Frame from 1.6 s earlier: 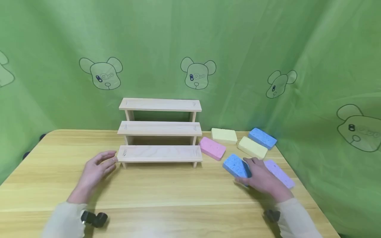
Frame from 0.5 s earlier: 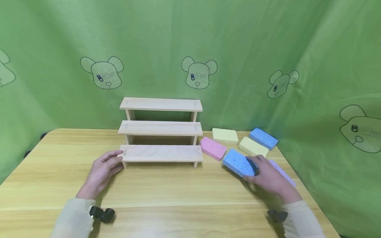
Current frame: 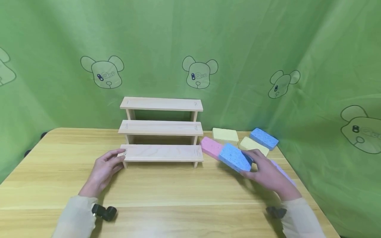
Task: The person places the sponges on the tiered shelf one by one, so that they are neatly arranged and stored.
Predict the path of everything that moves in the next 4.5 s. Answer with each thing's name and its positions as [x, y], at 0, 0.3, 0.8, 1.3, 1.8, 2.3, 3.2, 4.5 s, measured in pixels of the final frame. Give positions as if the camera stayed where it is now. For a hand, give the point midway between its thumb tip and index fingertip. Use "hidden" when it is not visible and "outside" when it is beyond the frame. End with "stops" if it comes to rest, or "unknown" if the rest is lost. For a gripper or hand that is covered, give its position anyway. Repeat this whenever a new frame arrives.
blue sponge: [235, 157] [230, 148] [216, 136] [200, 125] [187, 118] [174, 111] [158, 100] [156, 99]
right hand: [249, 160] [244, 151] [231, 138] [217, 128] [204, 119] [193, 112] [177, 100] [194, 110]

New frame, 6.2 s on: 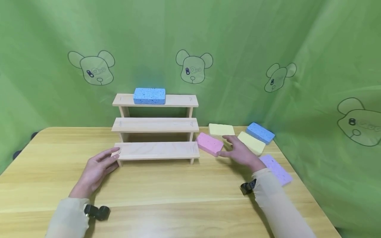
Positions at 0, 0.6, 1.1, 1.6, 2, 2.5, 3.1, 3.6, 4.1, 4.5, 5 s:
pink sponge: [210, 144] [209, 144] [209, 144] [215, 144] [221, 142] [224, 140] [223, 129] [217, 123] [209, 115] [203, 112] [195, 106]
right hand: [229, 143] [225, 146] [226, 146] [232, 145] [238, 143] [241, 142] [241, 132] [236, 126] [229, 118] [223, 114] [215, 107]

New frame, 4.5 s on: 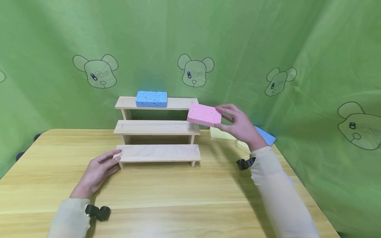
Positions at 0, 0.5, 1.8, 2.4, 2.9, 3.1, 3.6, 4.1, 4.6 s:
pink sponge: [204, 115] [197, 109] [186, 100] stops
right hand: [224, 117] [216, 110] [205, 99] [205, 99] [213, 101] [219, 106] [226, 118] [241, 129] [260, 143]

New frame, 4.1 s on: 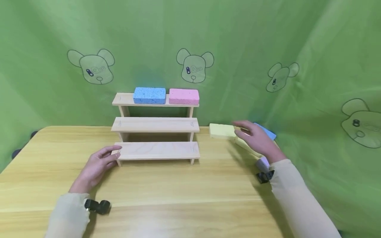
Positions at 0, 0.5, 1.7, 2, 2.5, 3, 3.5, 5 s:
purple sponge: [263, 164] [263, 164] [272, 169] [273, 170] [271, 170] [260, 162] [250, 152] [223, 140]
right hand: [242, 126] [261, 140] [285, 173] [287, 176] [287, 174] [275, 164] [267, 155] [242, 140]

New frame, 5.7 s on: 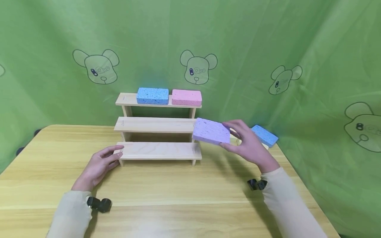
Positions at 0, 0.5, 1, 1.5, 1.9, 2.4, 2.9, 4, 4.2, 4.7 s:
purple sponge: [211, 132] [197, 129] [187, 126] [176, 125] [166, 125] [154, 123] [148, 122] stops
right hand: [230, 134] [216, 130] [208, 127] [195, 125] [185, 125] [175, 122] [169, 121] [181, 124] [187, 127] [209, 130]

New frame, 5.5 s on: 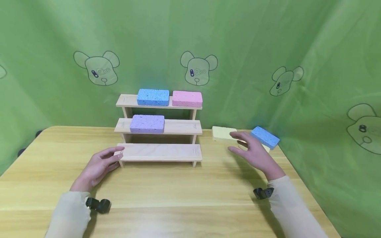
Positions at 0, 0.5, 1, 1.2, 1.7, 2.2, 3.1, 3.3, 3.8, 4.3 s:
yellow sponge: [254, 147] [254, 147] [254, 147] [254, 147] [253, 147] [255, 148] [253, 151] [251, 150] [245, 147] [239, 144]
right hand: [237, 140] [261, 143] [269, 148] [269, 148] [269, 150] [271, 152] [271, 152] [269, 152] [263, 148] [257, 144]

